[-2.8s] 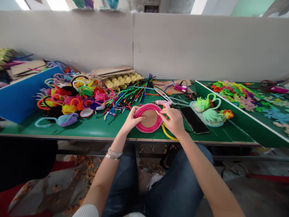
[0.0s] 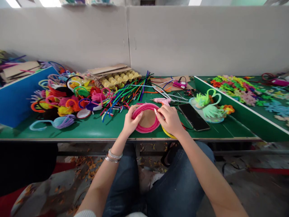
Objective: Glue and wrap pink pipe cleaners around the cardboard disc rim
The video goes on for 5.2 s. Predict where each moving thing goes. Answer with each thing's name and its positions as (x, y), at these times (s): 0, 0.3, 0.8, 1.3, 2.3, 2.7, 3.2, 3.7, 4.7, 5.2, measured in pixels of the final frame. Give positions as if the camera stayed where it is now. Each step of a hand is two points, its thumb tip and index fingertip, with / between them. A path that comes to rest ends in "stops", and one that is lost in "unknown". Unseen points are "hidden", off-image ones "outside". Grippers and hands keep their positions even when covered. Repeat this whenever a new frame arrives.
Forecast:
right hand: (156, 113)/(158, 117) (156, 112)/(158, 117) (155, 112)/(157, 117) (155, 115)/(157, 117) (156, 115)/(157, 119) (156, 114)/(157, 120) (157, 115)/(158, 120) (156, 115)/(158, 107) (157, 117)/(153, 110) (157, 117)/(153, 109)

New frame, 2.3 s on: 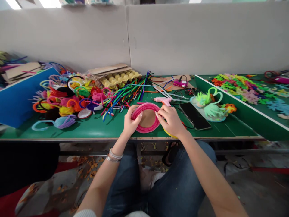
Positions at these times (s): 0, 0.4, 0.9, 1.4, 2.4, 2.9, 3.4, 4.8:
right hand: (157, 115)/(157, 118) (156, 114)/(158, 119) (157, 115)/(158, 119) (157, 115)/(159, 107) (157, 116)/(154, 109) (157, 116)/(153, 109) (157, 116)/(154, 110) (155, 117)/(152, 115)

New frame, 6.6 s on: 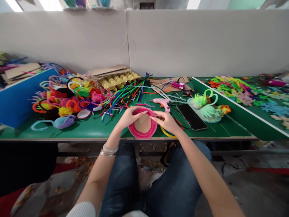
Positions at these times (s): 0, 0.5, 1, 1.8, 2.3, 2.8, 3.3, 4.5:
cardboard disc with pink pipe cleaner rim: (143, 123) (143, 124) (144, 124) (144, 122) (143, 123) (144, 124) (140, 117) (139, 117)
pink hot glue gun: (163, 103) (163, 103) (163, 103) (163, 103) (163, 103) (163, 103) (162, 102) (150, 102)
left hand: (145, 113)/(145, 109) (146, 115)/(144, 111) (144, 112)/(146, 109) (75, 122)/(79, 131) (117, 121)/(117, 115) (140, 121)/(138, 114) (133, 116)/(131, 114) (133, 116)/(129, 113)
right hand: (151, 118)/(147, 114) (151, 119)/(147, 113) (151, 118)/(147, 114) (152, 116)/(149, 114) (152, 115)/(148, 110) (158, 107)/(158, 103) (161, 107)/(168, 102) (153, 110)/(157, 104)

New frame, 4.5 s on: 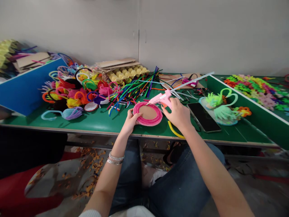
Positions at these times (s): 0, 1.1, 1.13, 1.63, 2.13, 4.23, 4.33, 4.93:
cardboard disc with pink pipe cleaner rim: (148, 113) (146, 112) (146, 112) (144, 111) (145, 111) (133, 107) stops
pink hot glue gun: (161, 99) (160, 98) (161, 98) (164, 98) (179, 102) (167, 104) stops
left hand: (142, 112)/(137, 109) (140, 112)/(134, 110) (140, 112)/(134, 110) (138, 111)/(132, 109) (138, 112)/(133, 109) (125, 110)/(121, 110) stops
right hand: (164, 107)/(168, 101) (165, 107)/(167, 100) (165, 107)/(166, 100) (169, 106)/(169, 98) (177, 105)/(181, 105) unknown

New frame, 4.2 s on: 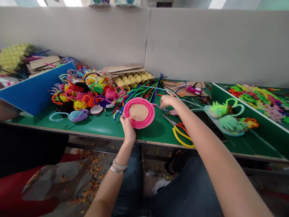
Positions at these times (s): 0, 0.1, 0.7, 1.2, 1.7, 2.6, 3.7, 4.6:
cardboard disc with pink pipe cleaner rim: (139, 113) (139, 113) (139, 113) (145, 115) (152, 122) (153, 124) stops
short pink pipe cleaner piece: (154, 105) (154, 105) (154, 105) (156, 90) hidden hidden hidden hidden
left hand: (131, 116)/(126, 115) (131, 116)/(126, 115) (131, 116)/(127, 115) (137, 117)/(131, 114) (147, 123)/(141, 115) stops

